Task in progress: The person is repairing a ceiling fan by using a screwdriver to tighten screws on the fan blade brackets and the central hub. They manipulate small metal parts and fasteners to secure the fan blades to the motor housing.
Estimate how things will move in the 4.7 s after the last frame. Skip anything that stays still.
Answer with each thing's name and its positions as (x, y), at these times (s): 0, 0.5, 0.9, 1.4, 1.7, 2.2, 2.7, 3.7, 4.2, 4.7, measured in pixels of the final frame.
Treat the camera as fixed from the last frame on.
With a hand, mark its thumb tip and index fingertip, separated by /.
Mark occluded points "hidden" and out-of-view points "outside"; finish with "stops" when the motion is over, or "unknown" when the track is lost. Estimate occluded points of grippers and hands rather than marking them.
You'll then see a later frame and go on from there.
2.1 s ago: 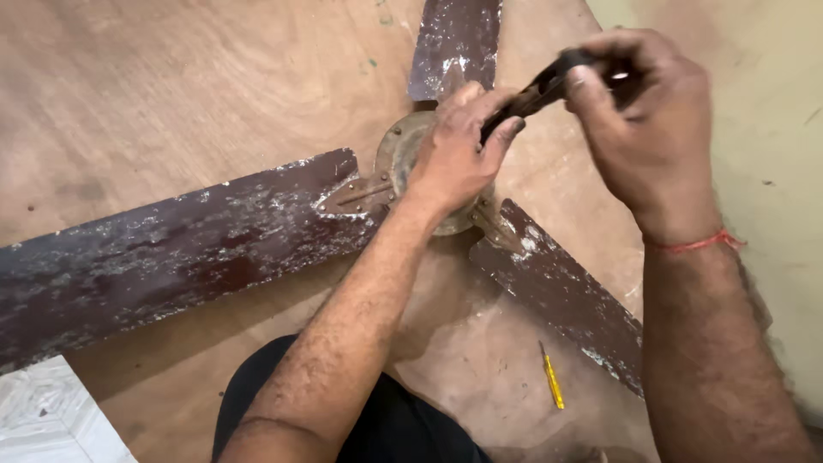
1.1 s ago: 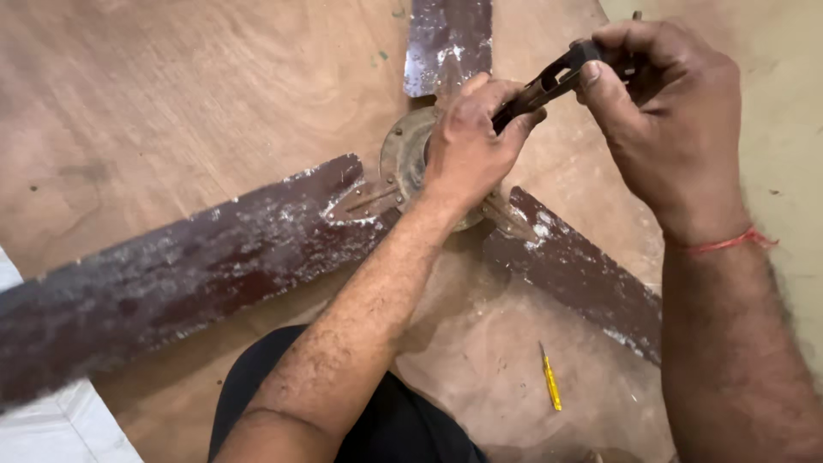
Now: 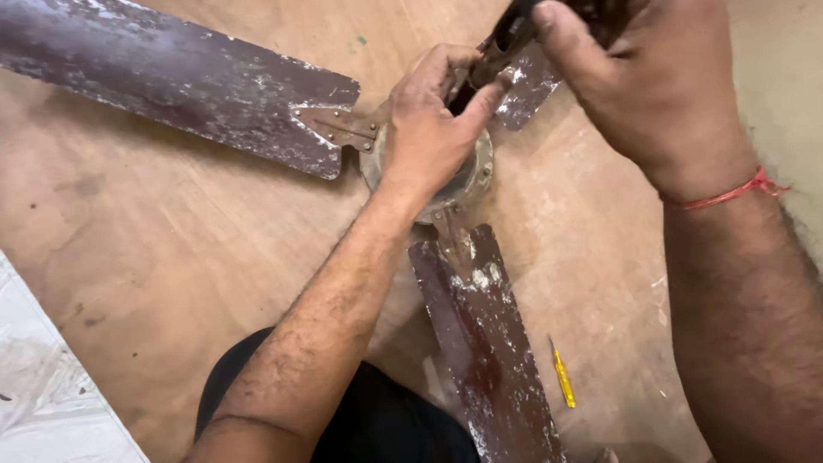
brown three-blade ceiling fan: (427, 159) (435, 162) (429, 165) (426, 167) (423, 166) (423, 166) (422, 172) stops
dark metal shackle clamp: (514, 28) (512, 32) (510, 35) (506, 52) (501, 49) (512, 45) (518, 55) (529, 53) stops
left hand: (500, 87)/(482, 66) (493, 87)/(485, 59) (495, 90)/(488, 57) (502, 92)/(497, 53) (498, 93)/(494, 54) (503, 92)/(493, 51) (505, 103)/(490, 61) (512, 106)/(496, 64) (512, 112)/(495, 70) (509, 106)/(495, 71)

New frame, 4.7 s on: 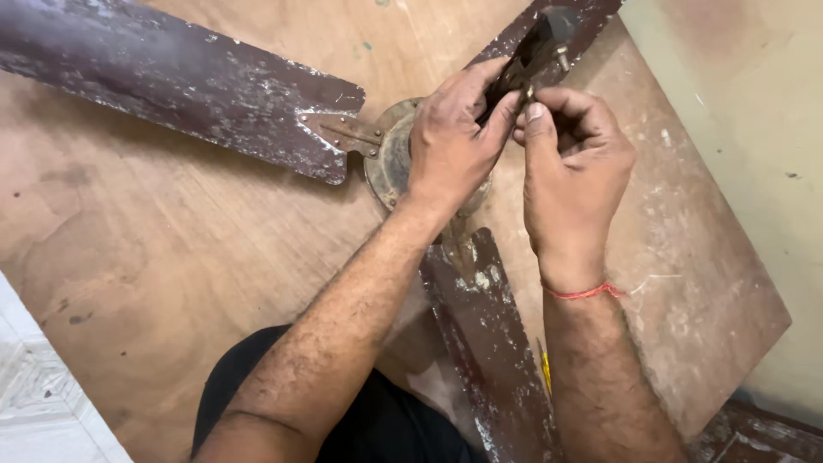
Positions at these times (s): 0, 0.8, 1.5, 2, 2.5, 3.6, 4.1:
dark metal shackle clamp: (539, 49) (536, 49) (554, 59) (560, 69) (557, 76) (555, 76) (564, 84)
metal bolt: (530, 95) (527, 89) (543, 99) (542, 110) (546, 106) (547, 108) (552, 112)
left hand: (515, 95)/(504, 60) (513, 96)/(502, 64) (526, 109)/(511, 87) (514, 101)/(515, 97) (515, 99)/(519, 90) (511, 98)/(528, 81) (519, 105)/(535, 83)
right hand: (534, 103)/(534, 95) (531, 104)/(535, 94) (555, 114)/(559, 100) (547, 125)/(555, 111) (560, 115)/(553, 110) (556, 114)/(547, 99) (561, 120)/(553, 101)

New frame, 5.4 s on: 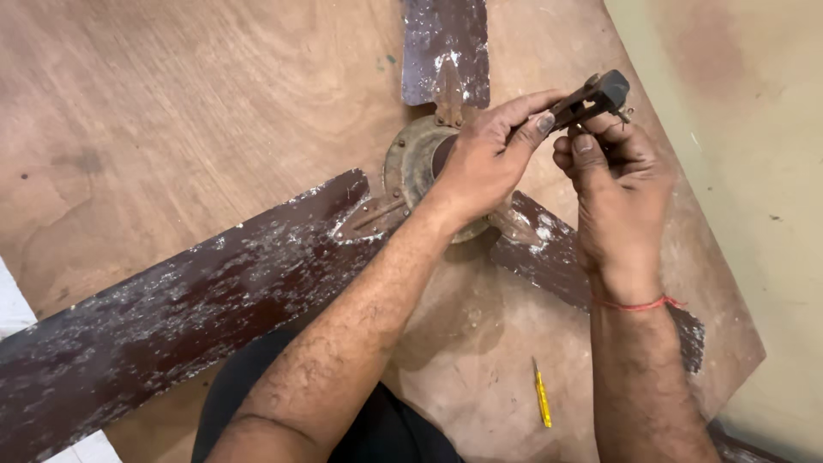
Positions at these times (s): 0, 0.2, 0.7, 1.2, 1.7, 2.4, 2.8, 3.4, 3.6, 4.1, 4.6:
dark metal shackle clamp: (593, 100) (584, 99) (570, 97) (562, 84) (576, 56) (596, 67) (599, 61) (558, 60) stops
metal bolt: (577, 127) (573, 126) (572, 124) (574, 121) (581, 121) (575, 124) (569, 117) (569, 92) stops
small metal washer: hidden hidden hidden hidden hidden hidden hidden (486, 115) (485, 106) (525, 90) (574, 70)
left hand: (547, 118)/(561, 98) (546, 116)/(559, 101) (545, 117)/(559, 97) (547, 120)/(561, 98) (552, 122)/(560, 103) (551, 134)/(559, 117) (555, 129)/(565, 115) (463, 70)/(503, 62) (462, 66)/(502, 44) (471, 63)/(511, 44) (528, 98)/(546, 83)
right hand: (581, 135)/(579, 118) (579, 135)/(576, 114) (588, 126)/(574, 121) (591, 126)/(589, 126) (617, 123)/(596, 123) (608, 137)/(581, 133) (592, 134)/(578, 144) (707, 74)/(715, 62) (531, 127)/(534, 98) (486, 88)/(489, 62) (589, 57)/(597, 46)

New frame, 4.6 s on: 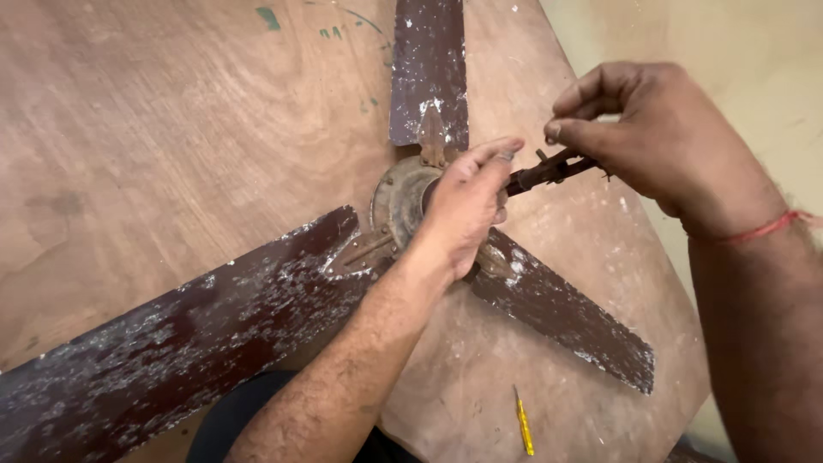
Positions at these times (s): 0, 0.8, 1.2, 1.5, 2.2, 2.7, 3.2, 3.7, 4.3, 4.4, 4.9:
small metal washer: (550, 139) (545, 147) (542, 151) stops
left hand: (509, 158)/(523, 143) (519, 171)/(544, 157) (515, 166)/(542, 156) (517, 168)/(532, 147) (521, 170)/(530, 154) (520, 163)/(530, 148) (526, 161)/(536, 147) (527, 162)/(543, 158) (523, 163)/(533, 151) (509, 152)/(515, 151) (400, 103)/(474, 80)
right hand: (562, 129)/(568, 118) (538, 139)/(542, 130) (541, 137)/(536, 134) (550, 130)/(546, 115) (636, 133)/(638, 112) (571, 213)/(594, 180) (565, 209)/(593, 177) (559, 217)/(589, 180) (547, 224)/(589, 176) (550, 225)/(590, 182) (497, 189)/(517, 149)

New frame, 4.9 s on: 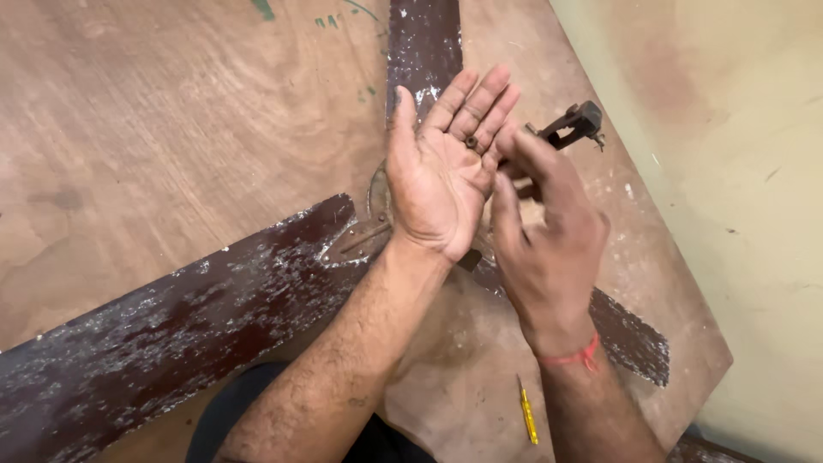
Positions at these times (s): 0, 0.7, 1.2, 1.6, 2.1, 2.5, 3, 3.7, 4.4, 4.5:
dark metal shackle clamp: (570, 127) (570, 127) (570, 127) (575, 149) (555, 158) (550, 151) (553, 156) (559, 159) (556, 166) (553, 168)
metal bolt: (534, 132) (534, 132) (534, 132) (534, 132) (537, 157) (536, 155) (539, 160) (543, 162) (538, 168) (535, 170)
small metal nut: (471, 143) (542, 114) (539, 127) (535, 131) (530, 134) (527, 128) (529, 130) (537, 134) (536, 140) (534, 142)
left hand: (396, 90)/(474, 65) (511, 117)/(525, 125) (521, 126)/(530, 131) (515, 127)/(509, 119) (521, 133)/(528, 117) (515, 131)/(523, 115) (519, 134)/(525, 119) (525, 142)/(533, 125) (522, 142)/(525, 111) (520, 136)/(524, 113)
right hand: (499, 180)/(519, 137) (548, 124)/(561, 100) (569, 126)/(577, 100) (584, 182)/(587, 109) (566, 171)/(566, 107) (561, 159)/(558, 91) (563, 164)/(560, 96) (567, 168)/(562, 101) (561, 174)/(562, 111) (560, 179)/(563, 115)

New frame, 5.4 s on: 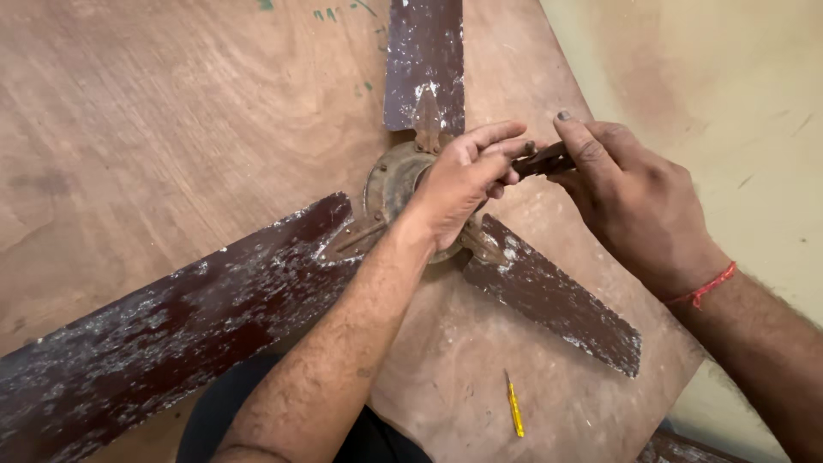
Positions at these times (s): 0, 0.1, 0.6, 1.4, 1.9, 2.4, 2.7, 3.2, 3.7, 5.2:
brown three-blade ceiling fan: (426, 201) (424, 200) (424, 200) (424, 202) (422, 204) (422, 204) (420, 205) (422, 205) (437, 200) (396, 201)
dark metal shackle clamp: (553, 158) (553, 156) (551, 157) (546, 155) (543, 158) (543, 154) (540, 155) (543, 155) (543, 130) (543, 130)
metal bolt: (535, 158) (535, 158) (533, 156) (531, 153) (530, 157) hidden hidden hidden (524, 133) (524, 133)
small metal nut: (530, 148) (528, 147) (528, 147) (527, 147) (526, 149) hidden hidden hidden (522, 128) (522, 128)
yellow screwdriver: (514, 406) (514, 406) (514, 406) (514, 406) (514, 406) (514, 406) (514, 406) (514, 406) hidden (510, 241)
left hand: (525, 146)/(519, 124) (523, 143)/(516, 124) (523, 152)/(509, 120) (523, 148)/(511, 111) (520, 145)/(509, 116) (520, 147)/(504, 114) (522, 146)/(503, 104) (519, 142)/(499, 105) (472, 91)/(473, 116) (461, 269)/(452, 249)
right hand: (553, 174)/(559, 115) (553, 175)/(560, 117) (552, 176)/(557, 117) (547, 176)/(556, 116) (545, 176)/(552, 116) (542, 174)/(550, 113) (542, 177)/(547, 113) (540, 177)/(545, 110) (513, 368)/(522, 358) (507, 253)/(510, 245)

